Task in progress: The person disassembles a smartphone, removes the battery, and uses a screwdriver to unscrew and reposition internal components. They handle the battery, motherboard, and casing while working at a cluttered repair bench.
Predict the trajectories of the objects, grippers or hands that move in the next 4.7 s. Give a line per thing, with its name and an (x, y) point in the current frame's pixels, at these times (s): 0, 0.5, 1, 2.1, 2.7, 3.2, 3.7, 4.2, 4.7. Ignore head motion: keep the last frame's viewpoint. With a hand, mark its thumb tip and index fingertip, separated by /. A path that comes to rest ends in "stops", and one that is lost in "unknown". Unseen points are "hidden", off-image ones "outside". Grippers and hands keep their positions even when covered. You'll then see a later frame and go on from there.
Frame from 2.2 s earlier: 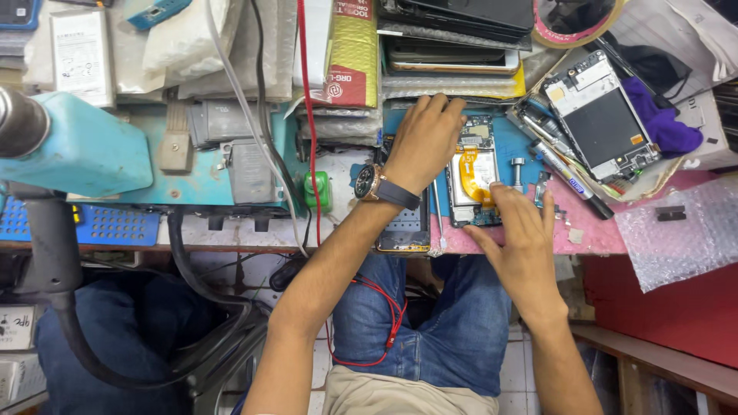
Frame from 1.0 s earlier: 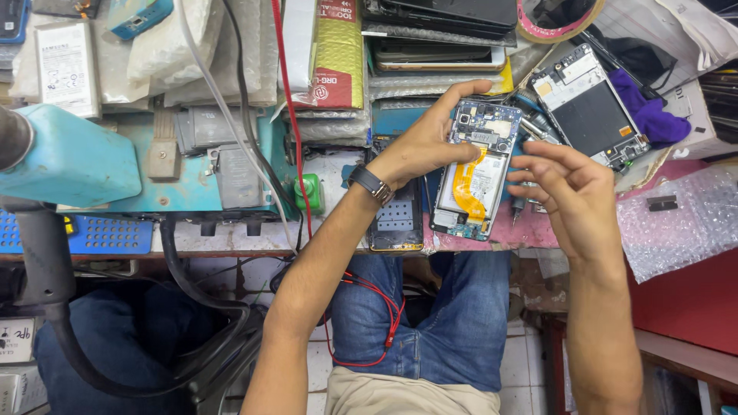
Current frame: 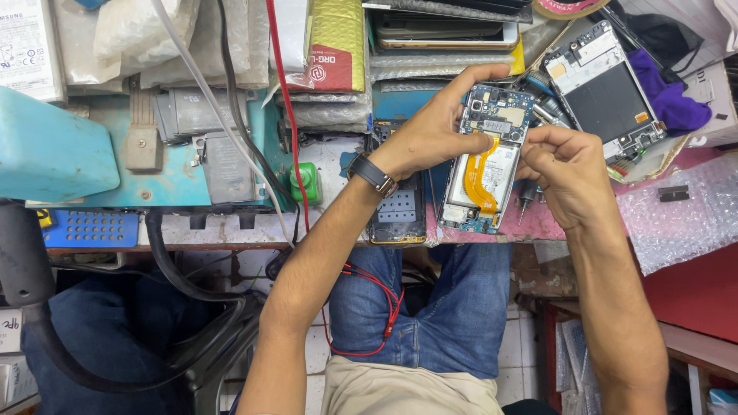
opened smartphone with orange flex cable: (485, 158) (485, 152) (483, 141) (494, 132) (512, 111) (521, 114) (519, 115) (498, 120) (515, 127)
left hand: (492, 147)/(510, 69) (487, 140)/(502, 66) (485, 127)/(493, 54) (496, 118)/(486, 41) (504, 162)/(476, 48) (509, 169)/(498, 48) (512, 172)/(496, 50) (493, 134)/(464, 46) (464, 114)/(469, 85)
right hand: (522, 148)/(514, 137) (511, 182)/(510, 133) (506, 196)/(497, 155) (512, 182)/(509, 149) (513, 171)/(524, 134) (515, 177)/(528, 140) (510, 176)/(522, 142) (499, 173)/(512, 140) (502, 176)/(525, 147)

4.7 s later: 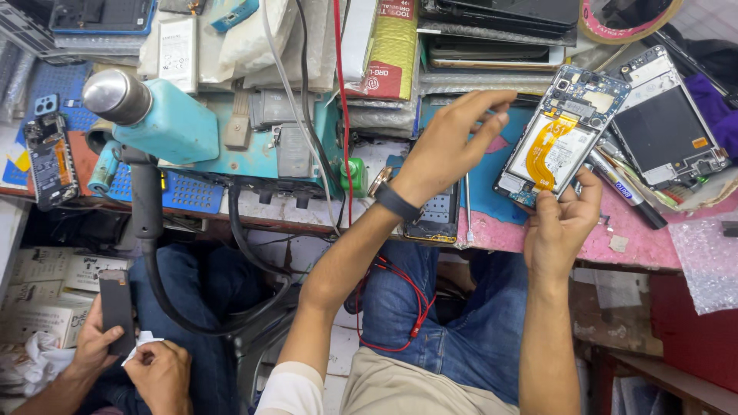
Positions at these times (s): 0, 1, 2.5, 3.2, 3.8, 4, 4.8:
opened smartphone with orange flex cable: (562, 138) (553, 132) (504, 219) (486, 253) (492, 286) (480, 284) (479, 289)
black phone midframe with yellow tape: (432, 207) (449, 172) (491, 222) (492, 250) (495, 284) (483, 282) (482, 286)
left hand: (505, 117)/(513, 92) (440, 239)/(440, 205) (480, 305)/(483, 266) (477, 325)/(478, 283) (439, 323)/(439, 298) (436, 325)/(435, 302) (440, 322)/(437, 309)
right hand: (543, 185)/(571, 158) (539, 187)/(564, 161) (521, 272)/(516, 224) (507, 300)/(500, 256) (477, 335)/(487, 291) (487, 332)/(487, 293) (487, 326)/(485, 293)

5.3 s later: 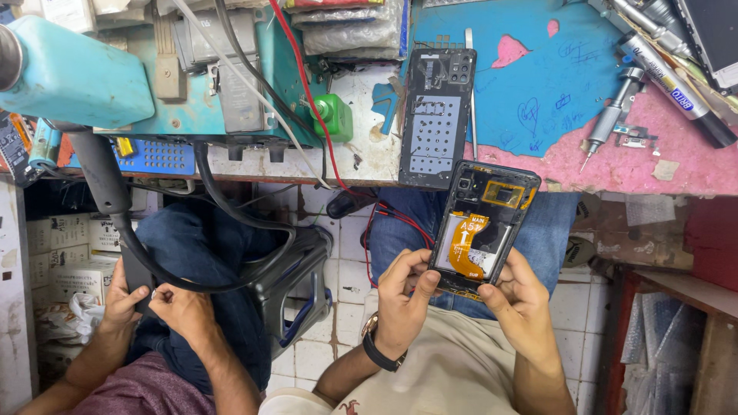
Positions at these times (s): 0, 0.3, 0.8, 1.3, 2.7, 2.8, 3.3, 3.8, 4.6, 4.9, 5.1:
opened smartphone with orange flex cable: (481, 232) (485, 232) (488, 230) (438, 279) (385, 270) (383, 271) (374, 267) (366, 265) (394, 258) (391, 254) (390, 253)
black phone midframe with yellow tape: (481, 229) (485, 230) (488, 227) (436, 276) (426, 123) (428, 118) (426, 109) stops
left hand: (436, 270)/(436, 256) (445, 277)/(440, 256) (444, 277)/(442, 254) (376, 272)/(454, 247) (333, 268)/(395, 235) (332, 269)/(391, 235) (327, 266)/(379, 232) (320, 265)/(373, 229) (362, 250)/(404, 225) (358, 249)/(396, 221) (359, 250)/(389, 220)
right hand: (480, 285)/(487, 241) (488, 280)/(492, 240) (490, 279)/(495, 238) (461, 321)/(463, 276) (440, 213)/(442, 183) (438, 198)/(439, 168) (394, 176)/(389, 159) (365, 177)/(347, 159) (428, 324)/(401, 305) (415, 316)/(410, 297) (415, 310)/(409, 296)

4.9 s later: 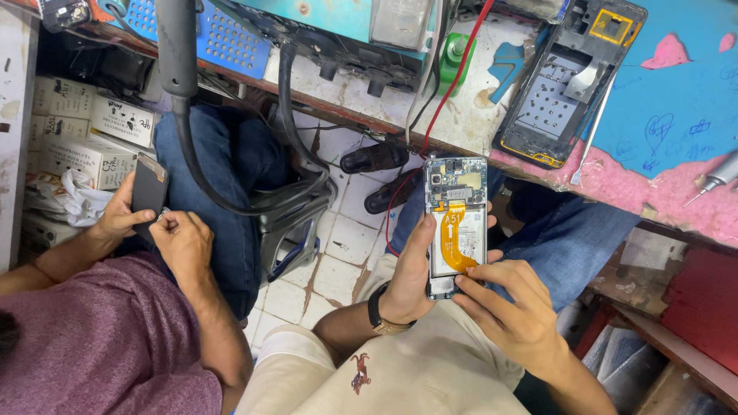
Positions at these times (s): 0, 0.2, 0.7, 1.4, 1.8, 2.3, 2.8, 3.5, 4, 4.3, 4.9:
opened smartphone with orange flex cable: (457, 227) (454, 226) (440, 225) (470, 235) (482, 235) (499, 238) (484, 235) (526, 230) (494, 237) (497, 246) (522, 234)
left hand: (426, 212)/(469, 195) (426, 213)/(461, 192) (419, 220)/(441, 191) (470, 242)/(475, 199) (482, 243)/(484, 202) (499, 249)/(498, 212) (486, 248)/(488, 212) (521, 291)/(500, 217) (509, 295)/(471, 234) (511, 303)/(481, 253) (514, 304)/(497, 235)
right hand: (460, 296)/(466, 276) (460, 290)/(464, 274) (448, 298)/(461, 274) (480, 319)/(503, 292) (510, 310)/(518, 259) (495, 293)/(499, 263) (490, 296)/(492, 262) (529, 302)/(558, 264) (530, 303)/(547, 277) (538, 303)/(549, 281) (527, 304)/(539, 276)

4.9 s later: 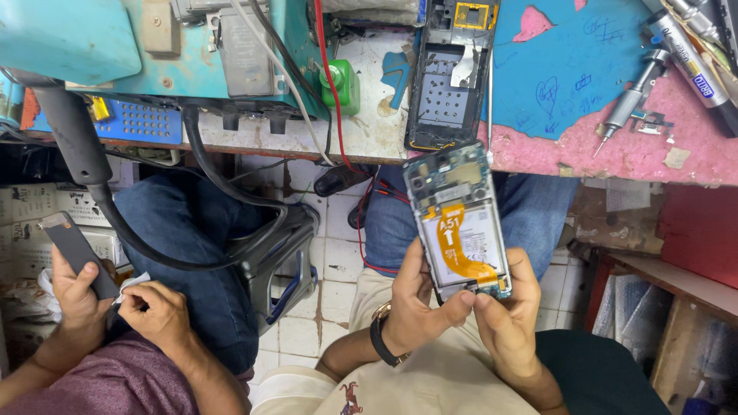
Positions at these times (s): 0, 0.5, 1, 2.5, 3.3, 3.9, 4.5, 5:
opened smartphone with orange flex cable: (459, 224) (480, 207) (475, 208) (565, 74) stops
gray precision screwdriver: (633, 95) (633, 95) (633, 95) (736, 75) (736, 80) (638, 111) (627, 114) (627, 118)
left hand: (468, 293)/(441, 229) (463, 282)/(440, 216) (458, 278)/(440, 215) (542, 164)/(520, 107) (533, 165)/(544, 139) (537, 174)/(544, 147) stops
right hand: (482, 290)/(489, 258) (477, 283)/(483, 244) (471, 286)/(479, 258) (693, 102)/outside (686, 100)/outside (617, 118)/(707, 96) (606, 121)/(685, 102) (609, 123)/(689, 107)

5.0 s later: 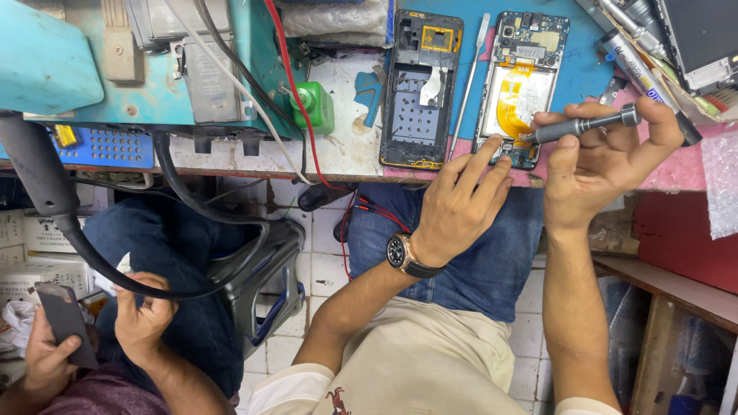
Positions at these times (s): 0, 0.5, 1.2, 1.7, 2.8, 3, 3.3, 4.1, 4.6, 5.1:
gray precision screwdriver: (581, 126) (579, 125) (537, 142) (526, 135) (543, 132) (553, 133) (532, 141) (682, 100) (671, 99) (675, 100)
right hand: (566, 131)/(635, 114) (562, 135)/(630, 117) (534, 153)/(591, 129) (537, 162)/(562, 121) (537, 142)/(591, 115) (528, 142)/(602, 118) (516, 148)/(566, 128) (655, 106)/(734, 118) (644, 103)/(727, 105) (638, 114)/(737, 113)

